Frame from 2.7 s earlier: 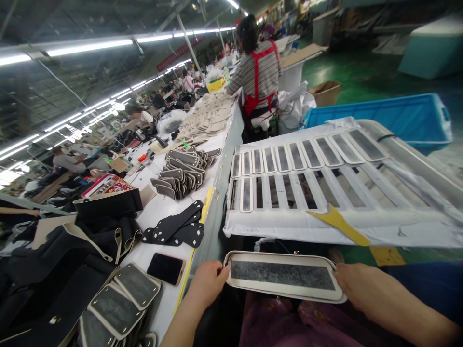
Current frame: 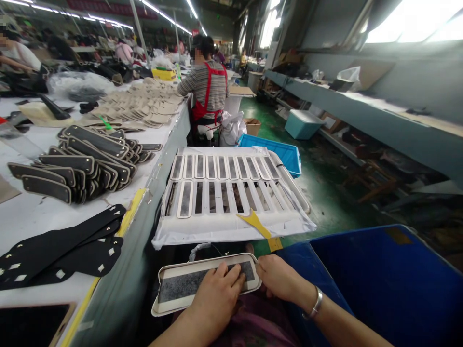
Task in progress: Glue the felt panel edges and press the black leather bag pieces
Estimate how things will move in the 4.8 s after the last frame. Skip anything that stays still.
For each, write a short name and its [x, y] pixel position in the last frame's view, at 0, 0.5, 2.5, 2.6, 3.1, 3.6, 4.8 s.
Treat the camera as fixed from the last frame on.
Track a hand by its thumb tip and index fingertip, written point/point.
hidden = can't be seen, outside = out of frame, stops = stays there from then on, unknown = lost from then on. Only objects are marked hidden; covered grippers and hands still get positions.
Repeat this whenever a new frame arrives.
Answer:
black leather bag piece with cream-edged gray felt panel: [206, 283] [207, 284] [209, 280] [214, 287] [218, 287] [219, 293] [217, 286]
left hand: [243, 301]/[246, 275] [243, 307]/[246, 276] [166, 285]/[160, 281] [167, 291]/[173, 261] [228, 270]/[239, 273] [238, 276]/[240, 266] [207, 277]/[221, 265]
right hand: [258, 272]/[258, 282] [255, 263]/[260, 284] [254, 280]/[246, 264] [259, 282]/[249, 262] [247, 264]/[242, 269] [253, 275]/[248, 275] [232, 269]/[221, 269]

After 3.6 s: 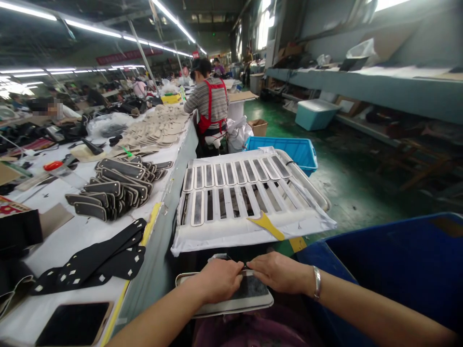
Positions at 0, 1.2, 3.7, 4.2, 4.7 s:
black leather bag piece with cream-edged gray felt panel: [224, 293] [224, 287] hidden hidden [210, 278]
left hand: [242, 278]/[245, 268] [214, 278]/[227, 268] unknown
right hand: [255, 275]/[252, 276] [235, 270]/[227, 271] unknown

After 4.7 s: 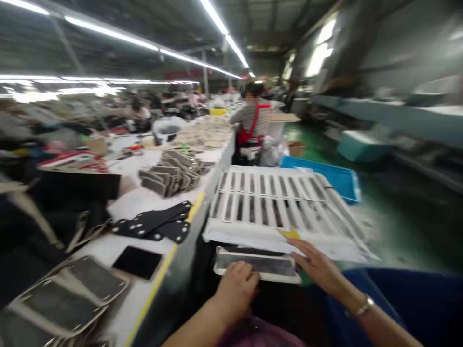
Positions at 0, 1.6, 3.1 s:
left hand: [263, 294]/[262, 281] [277, 287]/[285, 281] [231, 272]/[232, 275]
right hand: [303, 265]/[297, 252] [299, 301]/[288, 283] [257, 295]/[249, 274]

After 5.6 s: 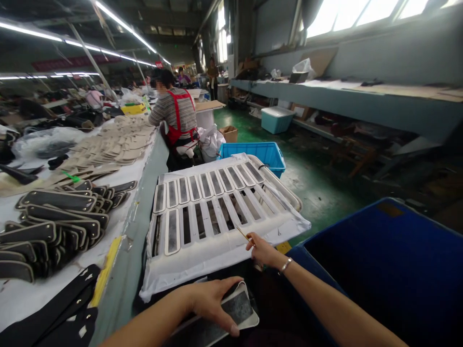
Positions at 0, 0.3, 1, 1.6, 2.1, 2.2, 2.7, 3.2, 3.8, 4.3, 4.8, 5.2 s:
black leather bag piece with cream-edged gray felt panel: [211, 320] [211, 315] [211, 307] [213, 318] [213, 325] [210, 325] [209, 332] [208, 333] [209, 339] [203, 335] [198, 339] [198, 341]
yellow plastic scraper: [247, 239] [258, 287] [247, 272] [248, 277] [257, 290] [260, 295] [269, 302] [305, 319] outside [263, 262] [234, 265] outside
left hand: [235, 335]/[243, 278] [233, 263]/[248, 280] [219, 253]/[247, 286] [228, 269]/[241, 288] [236, 280]/[245, 296] [239, 285]/[249, 293] [247, 294]/[248, 292] [246, 292]/[247, 286] [252, 307]/[256, 296] [241, 290]/[243, 287] [240, 296]/[242, 293] outside/[236, 283]
right hand: [255, 251]/[247, 239] [258, 270]/[265, 289] [233, 260]/[243, 271] [232, 267]/[241, 277] [238, 277]/[248, 287] [240, 281]/[251, 290] [245, 287]/[256, 294] [285, 293]/[290, 319] outside/[289, 336] [249, 255]/[246, 260] [227, 258]/[224, 256] [294, 340]/outside

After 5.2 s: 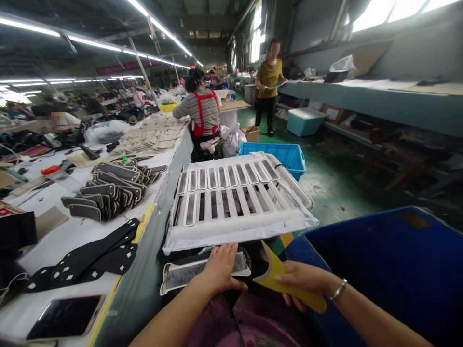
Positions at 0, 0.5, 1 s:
yellow plastic scraper: [285, 280] [266, 275] [260, 270]
left hand: [245, 290]/[238, 245] [239, 278]/[238, 239] [235, 275]/[237, 236]
right hand: [274, 276]/[282, 294] [257, 275]/[272, 291] [251, 270]/[265, 289]

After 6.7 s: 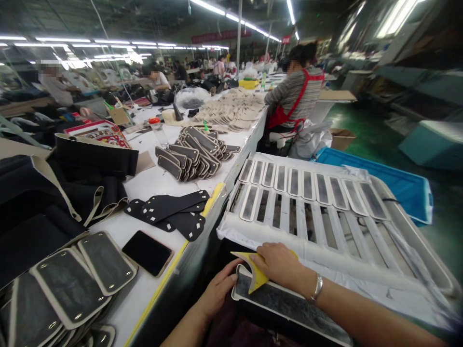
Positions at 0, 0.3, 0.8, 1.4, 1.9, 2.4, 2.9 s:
black leather bag piece with cream-edged gray felt panel: [288, 306] [285, 298] [282, 297] [283, 299] [287, 306] [293, 305] [289, 300]
yellow plastic scraper: [260, 268] [257, 261] [268, 264] [275, 292] [281, 297] [289, 285] [259, 264]
left hand: [236, 275]/[242, 260] [236, 271]/[243, 253] [225, 265]/[233, 258] [232, 274]/[228, 290] [235, 269]/[228, 286] [243, 274]/[226, 279] [241, 272]/[234, 245]
right hand: [253, 253]/[261, 260] [247, 250]/[252, 252] [255, 248]/[262, 255] [253, 272]/[259, 276] [259, 277]/[264, 281] [274, 266]/[276, 271] [244, 249]/[252, 253]

